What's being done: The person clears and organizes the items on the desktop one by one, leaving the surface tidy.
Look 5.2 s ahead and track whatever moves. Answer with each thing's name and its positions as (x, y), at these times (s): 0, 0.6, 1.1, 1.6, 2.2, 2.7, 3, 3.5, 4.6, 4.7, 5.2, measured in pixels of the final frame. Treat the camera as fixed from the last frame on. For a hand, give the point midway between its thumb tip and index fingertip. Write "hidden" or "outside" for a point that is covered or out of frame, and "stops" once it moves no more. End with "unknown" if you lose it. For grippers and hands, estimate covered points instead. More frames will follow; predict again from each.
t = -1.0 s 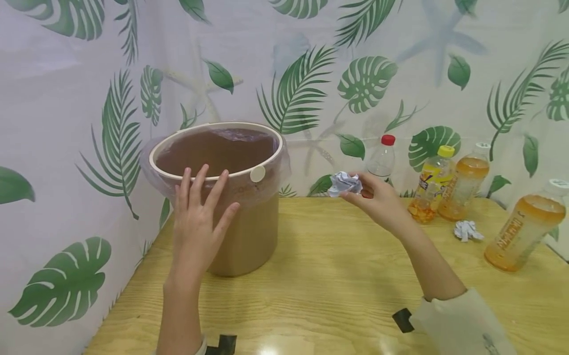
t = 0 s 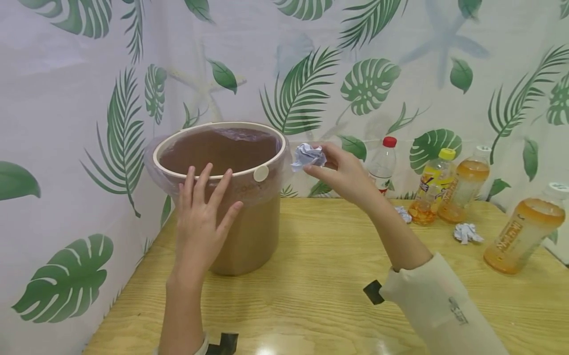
crumpled paper ball: (308, 156) (285, 135) (261, 138) (256, 147) (255, 145) (253, 156) hidden hidden hidden hidden hidden
right hand: (314, 160) (293, 143) (272, 147) (267, 153) (266, 152) (266, 151) (265, 151) (267, 152) (364, 174) (374, 177) (421, 191)

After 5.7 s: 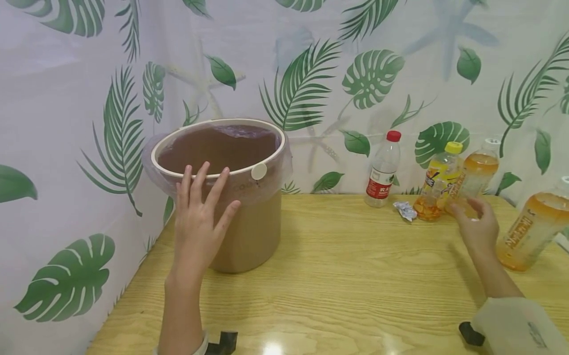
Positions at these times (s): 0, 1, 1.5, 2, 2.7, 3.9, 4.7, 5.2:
crumpled paper ball: (475, 229) (476, 227) (474, 226) (472, 226) (472, 226) (425, 207) (401, 192) (385, 182)
right hand: (456, 198) (469, 221) (466, 221) (466, 222) (466, 220) (426, 203) (404, 189) (390, 182)

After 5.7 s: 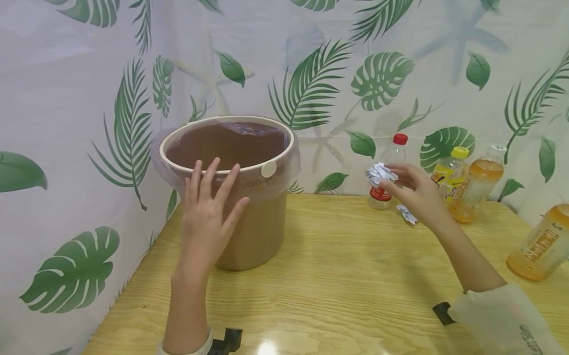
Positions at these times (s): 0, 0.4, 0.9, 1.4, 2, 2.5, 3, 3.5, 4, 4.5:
crumpled paper ball: (381, 175) (365, 165) (342, 152) (315, 144) (287, 131) (267, 136) (259, 137) (260, 138) (260, 138) hidden
right hand: (383, 175) (369, 167) (349, 155) (324, 147) (298, 137) (278, 140) (271, 141) stops

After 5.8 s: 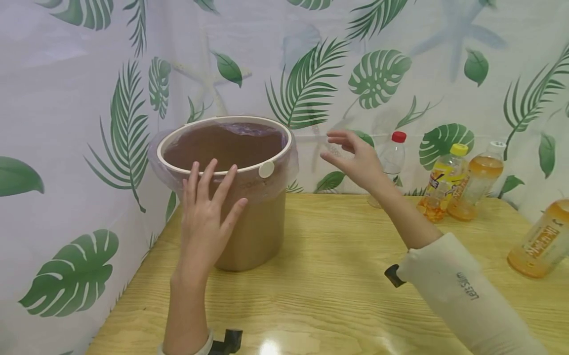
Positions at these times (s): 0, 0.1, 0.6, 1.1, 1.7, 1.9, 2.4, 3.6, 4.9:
small crumpled paper ball: (407, 212) (407, 212) (407, 212) (407, 212) (407, 208) (407, 208) (395, 213) (389, 210) (369, 188)
right hand: (330, 147) (340, 149) (387, 163) (403, 187) (406, 204) (405, 207) (399, 210) (392, 208) (373, 189)

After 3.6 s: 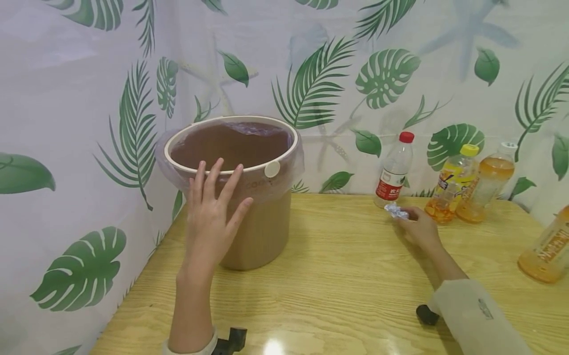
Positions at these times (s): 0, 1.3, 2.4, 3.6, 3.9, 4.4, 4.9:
small crumpled paper ball: (396, 211) (377, 188) (337, 153) (268, 133) (260, 138) (259, 140) hidden
right hand: (399, 210) (380, 190) (345, 160) (283, 141) (277, 146) stops

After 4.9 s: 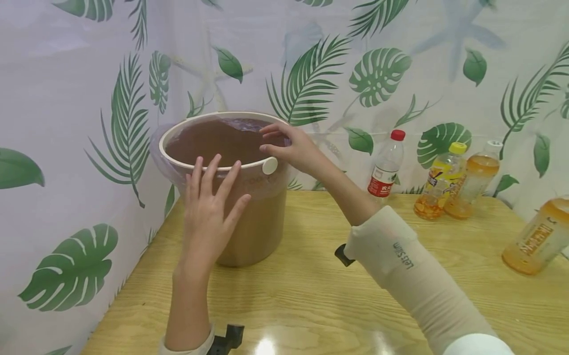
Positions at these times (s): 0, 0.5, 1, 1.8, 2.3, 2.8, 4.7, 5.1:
wide orange drink bottle with white cap: (540, 232) (540, 232) (540, 232) (540, 232) (540, 232) (540, 232) (502, 193) (484, 187)
right hand: (272, 145) (271, 145) (310, 147) (518, 170) unknown

